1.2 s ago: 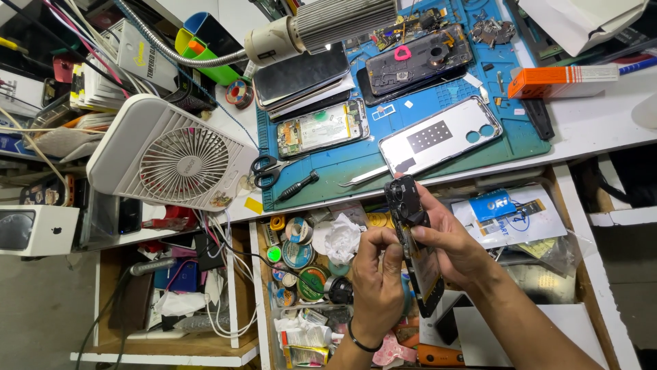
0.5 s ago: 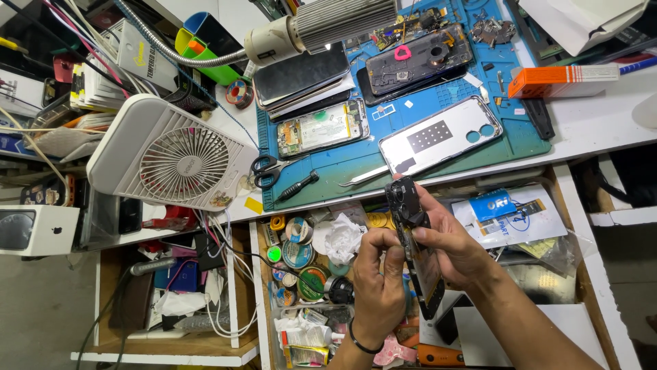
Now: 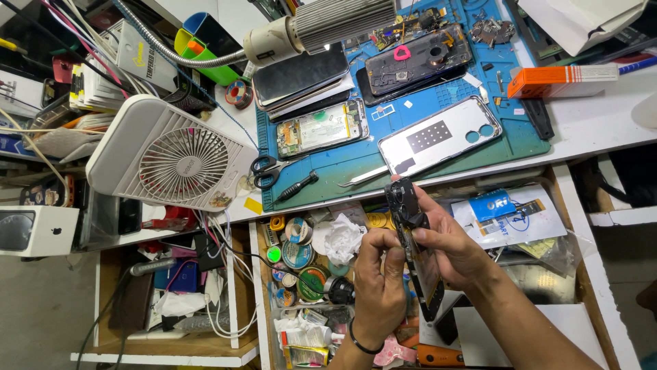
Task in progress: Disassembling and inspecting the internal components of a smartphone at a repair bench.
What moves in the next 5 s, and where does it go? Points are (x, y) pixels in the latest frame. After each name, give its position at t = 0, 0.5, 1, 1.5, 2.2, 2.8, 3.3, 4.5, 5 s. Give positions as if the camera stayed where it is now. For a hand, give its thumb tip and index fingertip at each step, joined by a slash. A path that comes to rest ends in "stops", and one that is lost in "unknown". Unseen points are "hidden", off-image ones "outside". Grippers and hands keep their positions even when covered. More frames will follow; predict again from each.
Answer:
black smartphone with back cover removed: (415, 249) (415, 250) (416, 250) (416, 250) (417, 246) (423, 240) stops
left hand: (394, 248)/(399, 251) (395, 248)/(400, 250) (397, 250)/(402, 251) (396, 243)/(399, 245) (381, 235)/(387, 235) (319, 193)/(320, 191) (322, 197)/(321, 198) (309, 209)/(308, 199) (295, 211)/(294, 206)
right hand: (411, 233)/(393, 181) (411, 232)/(391, 181) (413, 233)/(391, 182) (413, 231)/(390, 188) (414, 227)/(392, 189) (425, 222)/(407, 179) (427, 220)/(409, 177) (428, 222)/(410, 179) (427, 221)/(408, 183)

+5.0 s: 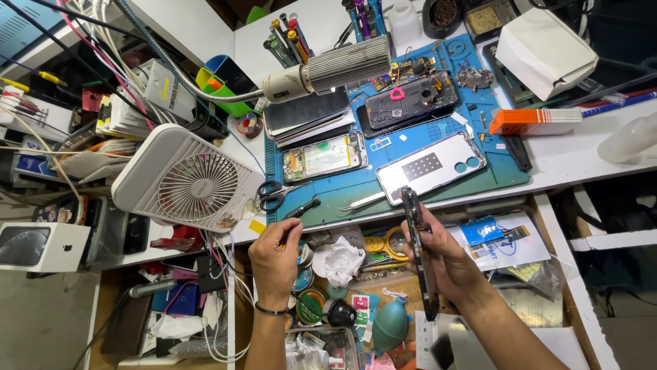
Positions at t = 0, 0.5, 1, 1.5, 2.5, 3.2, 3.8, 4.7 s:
black smartphone with back cover removed: (421, 253) (417, 252) (419, 231) (423, 229) (413, 243) (411, 247) (409, 250) (409, 254)
left hand: (299, 227)/(299, 223) (345, 256)/(351, 242) (403, 244)/(393, 234) (396, 235)/(396, 233) (390, 243)/(393, 238) (391, 248)/(392, 244) (389, 252)/(391, 251) (391, 253)/(392, 253)
right hand: (421, 237)/(404, 203) (417, 235)/(409, 198) (414, 227)/(442, 179) (415, 227)/(455, 178) (410, 231)/(422, 182) (408, 237)/(413, 183) (406, 237)/(407, 184) (406, 240)/(403, 187)

